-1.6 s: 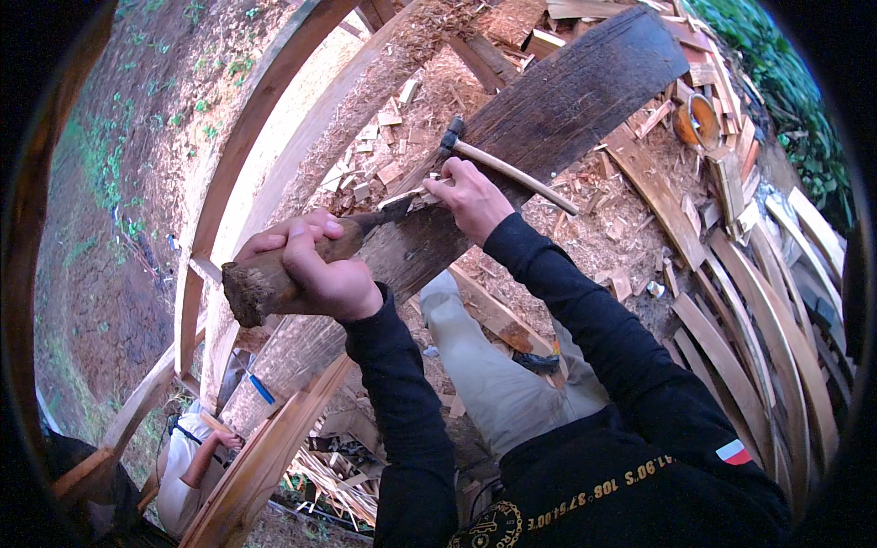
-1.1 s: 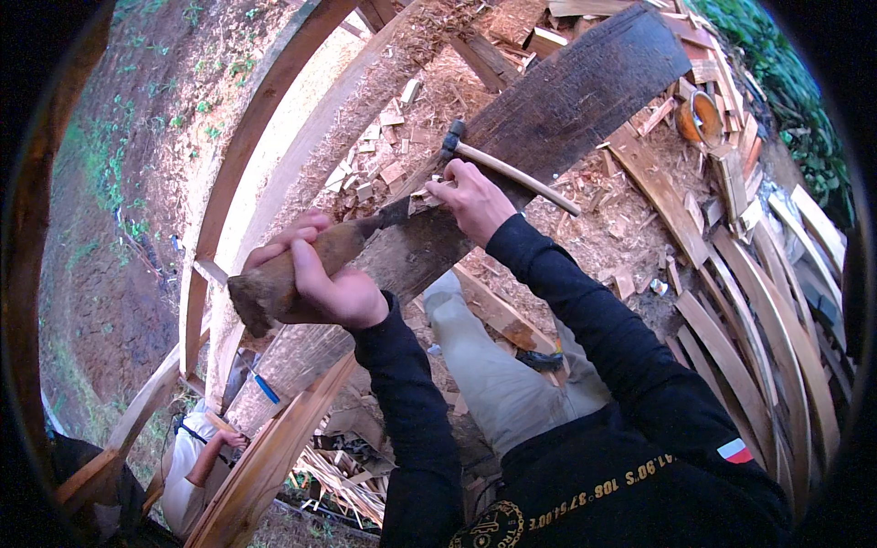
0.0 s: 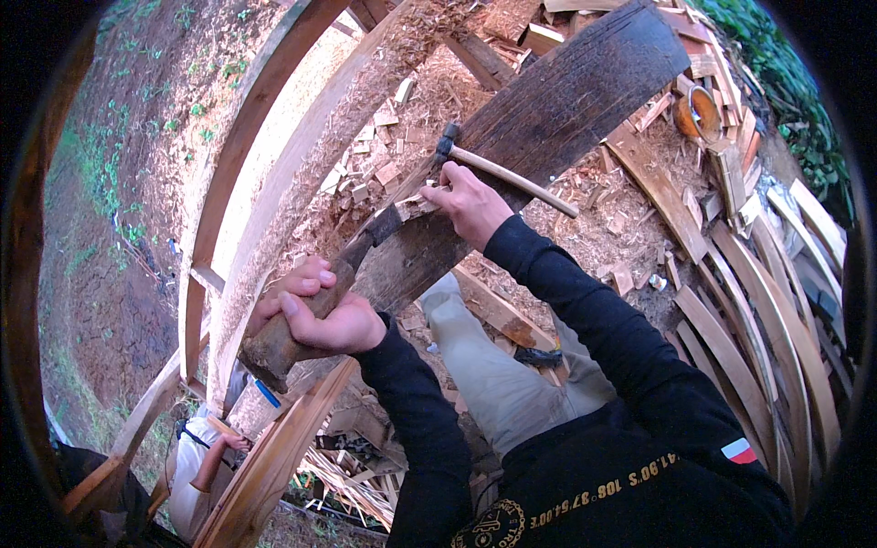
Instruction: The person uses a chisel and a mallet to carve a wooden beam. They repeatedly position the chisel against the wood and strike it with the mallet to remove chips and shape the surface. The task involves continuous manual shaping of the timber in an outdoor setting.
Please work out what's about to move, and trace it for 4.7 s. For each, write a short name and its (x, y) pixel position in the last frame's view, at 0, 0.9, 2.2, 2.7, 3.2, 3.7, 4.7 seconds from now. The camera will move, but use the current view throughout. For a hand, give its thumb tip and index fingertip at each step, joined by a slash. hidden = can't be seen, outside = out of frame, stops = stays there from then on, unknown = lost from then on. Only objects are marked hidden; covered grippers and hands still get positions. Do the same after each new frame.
wooden-handled chisel: (333, 282) (319, 285) (352, 361) (402, 379) (504, 297) (525, 270) (520, 194)
wooden-handled hammer: (502, 173) (502, 173) (502, 173) (502, 173) (502, 173) (502, 173) (469, 177)
left hand: (280, 296)/(282, 289) (258, 309)/(263, 307) (381, 385)/(342, 366) (456, 379)/(419, 378) (567, 315)/(557, 304) (596, 292)/(585, 273) (537, 181)/(546, 170)
right hand: (447, 203)/(433, 195) (452, 201)/(431, 190) (379, 218)/(371, 221) (417, 251)/(421, 233) (465, 234)/(449, 212) (468, 223)/(455, 209) (492, 209)/(486, 204)

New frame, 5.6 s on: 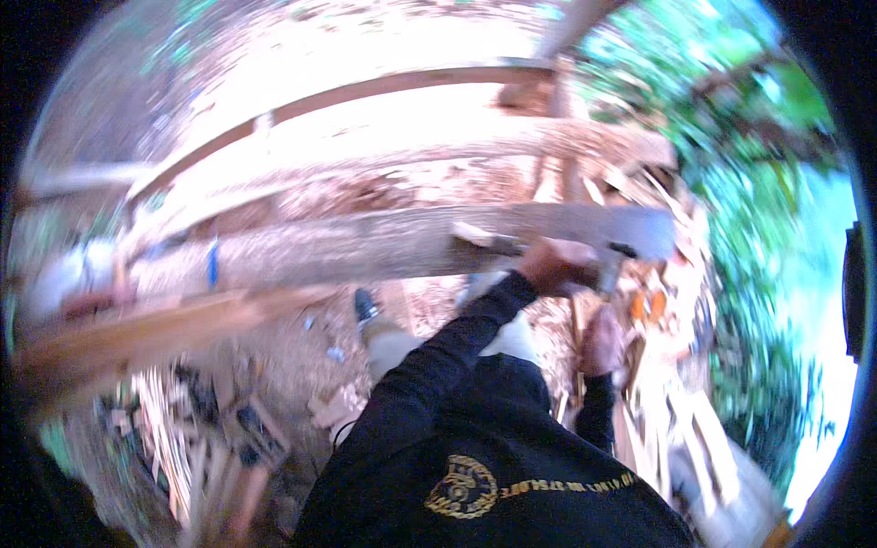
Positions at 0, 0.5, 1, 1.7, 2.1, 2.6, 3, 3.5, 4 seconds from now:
wooden-handled chisel: (548, 258) (545, 274) (535, 274) (538, 275) (547, 278) (536, 275) (531, 270) (548, 275) (516, 286)
wooden-handled hammer: (612, 281) (608, 343) (666, 388) (648, 445) (616, 373) (670, 382) (663, 377) (588, 292) (519, 229)
small pale wooden block: (476, 236) (476, 236) (476, 236) (476, 236) (476, 236) (476, 236) (476, 236) (476, 236) (453, 236)
left hand: (584, 285)/(584, 263) (576, 295)/(579, 278) (568, 299)/(575, 281) (573, 302)/(572, 286) (585, 303)/(585, 284) (573, 302)/(573, 283) (572, 298)/(570, 277) (585, 301)/(587, 281) (551, 316)/(550, 292)
right hand: (603, 309)/(595, 322) (608, 384)/(584, 396) (633, 405)/(600, 408) (620, 451)/(585, 451) (601, 397)/(578, 406) (646, 395)/(619, 396) (642, 389)/(612, 394) (520, 298)/(520, 303) (477, 240)/(487, 238)

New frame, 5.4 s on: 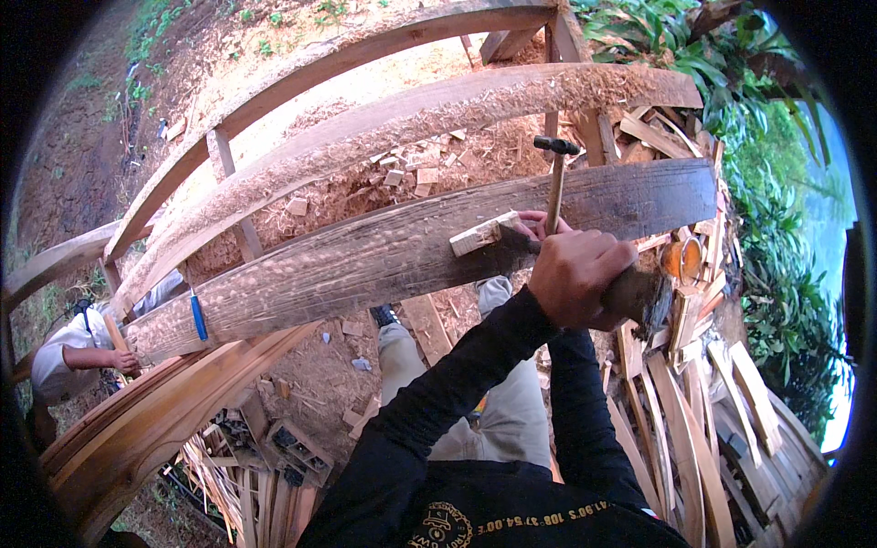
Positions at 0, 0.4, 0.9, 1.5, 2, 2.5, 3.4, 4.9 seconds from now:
wooden-handled chisel: (582, 271) (587, 241) (597, 249) (579, 249) (585, 249) (583, 273) (560, 278) (582, 241)
wooden-handled hammer: (555, 189) (615, 194) (726, 322) (825, 401) (812, 463) (628, 211) (556, 168) (742, 301)
left hand: (631, 298)/(629, 261) (649, 262)/(642, 230) (650, 271)/(645, 241) (640, 268)/(636, 242) (646, 273)/(639, 245) (630, 301)/(623, 272) (604, 320)/(597, 273) (637, 256)/(631, 228)
right hand: (533, 219)/(532, 218) (603, 257)/(591, 268) (711, 376)/(685, 386) (776, 417)/(744, 426) (773, 429)/(744, 431) (605, 242)/(606, 243) (526, 206)/(537, 211) (718, 347)/(710, 353)

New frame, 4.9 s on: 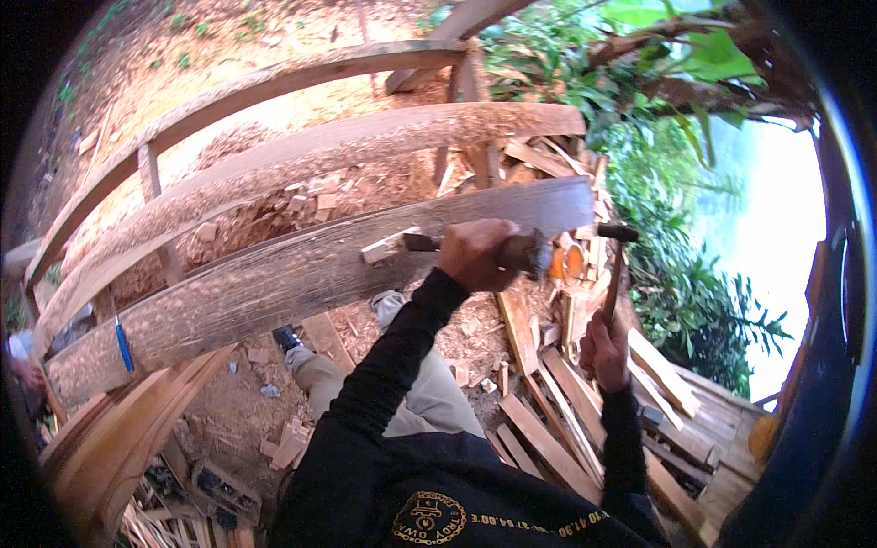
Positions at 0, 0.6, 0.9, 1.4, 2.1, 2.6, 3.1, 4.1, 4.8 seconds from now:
wooden-handled chisel: (474, 248) (463, 249) (462, 247) (468, 243) (468, 237) (477, 232) (486, 218) (454, 251) (457, 244)
wooden-handled hammer: (614, 278) (559, 315) (521, 331) (723, 482) (589, 228) (598, 211) (588, 187) (519, 345) outside
left hand: (519, 255)/(513, 235) (510, 254)/(503, 236) (510, 252)/(501, 234) (517, 244)/(507, 229) (489, 245)/(477, 220) (373, 225)/(367, 228) (371, 231)/(364, 232) (482, 254)/(475, 236) (481, 247)/(472, 232)
right hand: (598, 315)/(593, 321) (537, 371)/(534, 379) (527, 368)/(526, 397) (717, 466)/(703, 468) (481, 238)/(520, 220) (496, 225)/(524, 213) (521, 206)/(532, 194) (505, 380)/(521, 382) (703, 503)/(679, 483)

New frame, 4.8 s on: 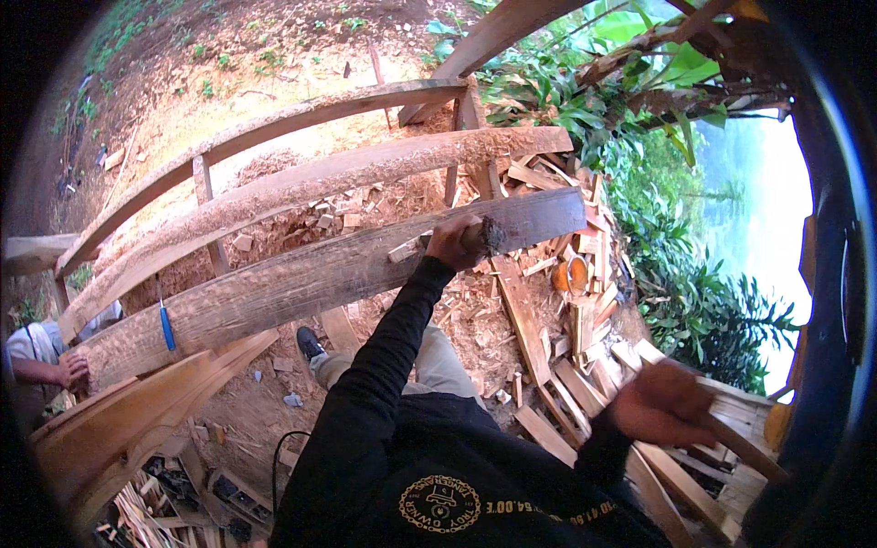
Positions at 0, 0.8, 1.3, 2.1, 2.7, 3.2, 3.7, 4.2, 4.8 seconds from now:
wooden-handled chisel: (463, 238) (456, 237) (457, 238) (461, 243) (468, 238) (480, 220) (485, 218) (482, 217) (489, 237)
wooden-handled hammer: (743, 447) (744, 497) (549, 274) (544, 283) (555, 222) (579, 200) (572, 184) (571, 177) (575, 194)
left hand: (481, 240)/(474, 228) (477, 234)/(472, 223) (477, 243)/(474, 221) (486, 244)/(480, 229) (387, 223)/(380, 224) (388, 227)/(385, 227) stops
right hand: (689, 404)/(658, 384) (718, 489)/(694, 453) (533, 321)/(527, 338) (515, 311)/(512, 332) (476, 233)/(496, 246) (506, 213)/(524, 222) (512, 214)/(534, 220) (506, 205)/(519, 204) (529, 231)/(534, 223)

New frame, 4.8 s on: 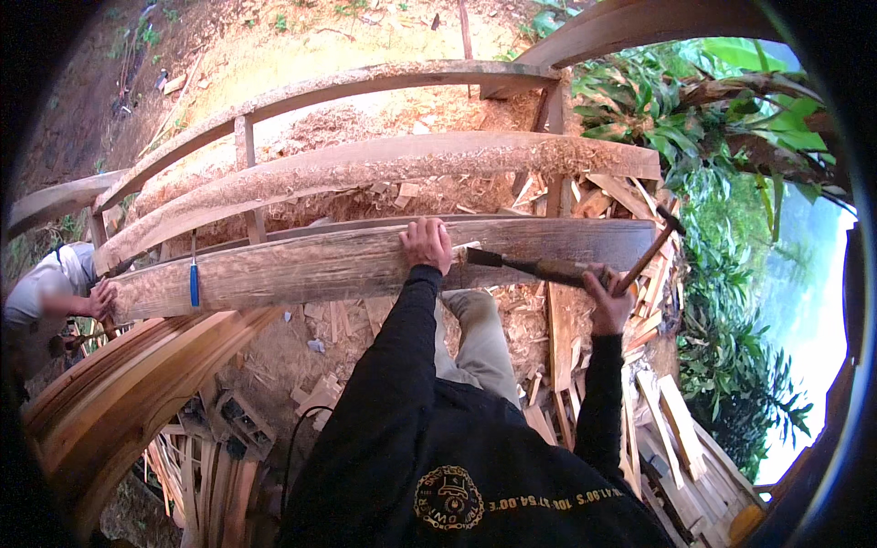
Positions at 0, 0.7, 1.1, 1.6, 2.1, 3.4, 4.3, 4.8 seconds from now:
wooden-handled chisel: (543, 269) (538, 278) (519, 289) (497, 287) (518, 293) (502, 275) (508, 252) (505, 269)
wooden-handled hammer: (648, 253) (597, 234) (577, 232) (533, 241) (580, 273) (561, 342) (576, 332) (567, 353)
left hand: (443, 227)/(440, 227) (433, 248)/(424, 245) (419, 247)/(418, 249) (499, 286)/(496, 254) (519, 291)/(518, 274) (531, 289)/(534, 274) (530, 268)/(527, 254) (525, 277)/(526, 260)
right hand: (587, 277)/(595, 268) (550, 300)/(564, 278) (521, 313)/(534, 284) (484, 316)/(519, 280) (514, 330)/(547, 302) (554, 367)/(535, 384) (546, 357)/(541, 375) (547, 380)/(532, 391)

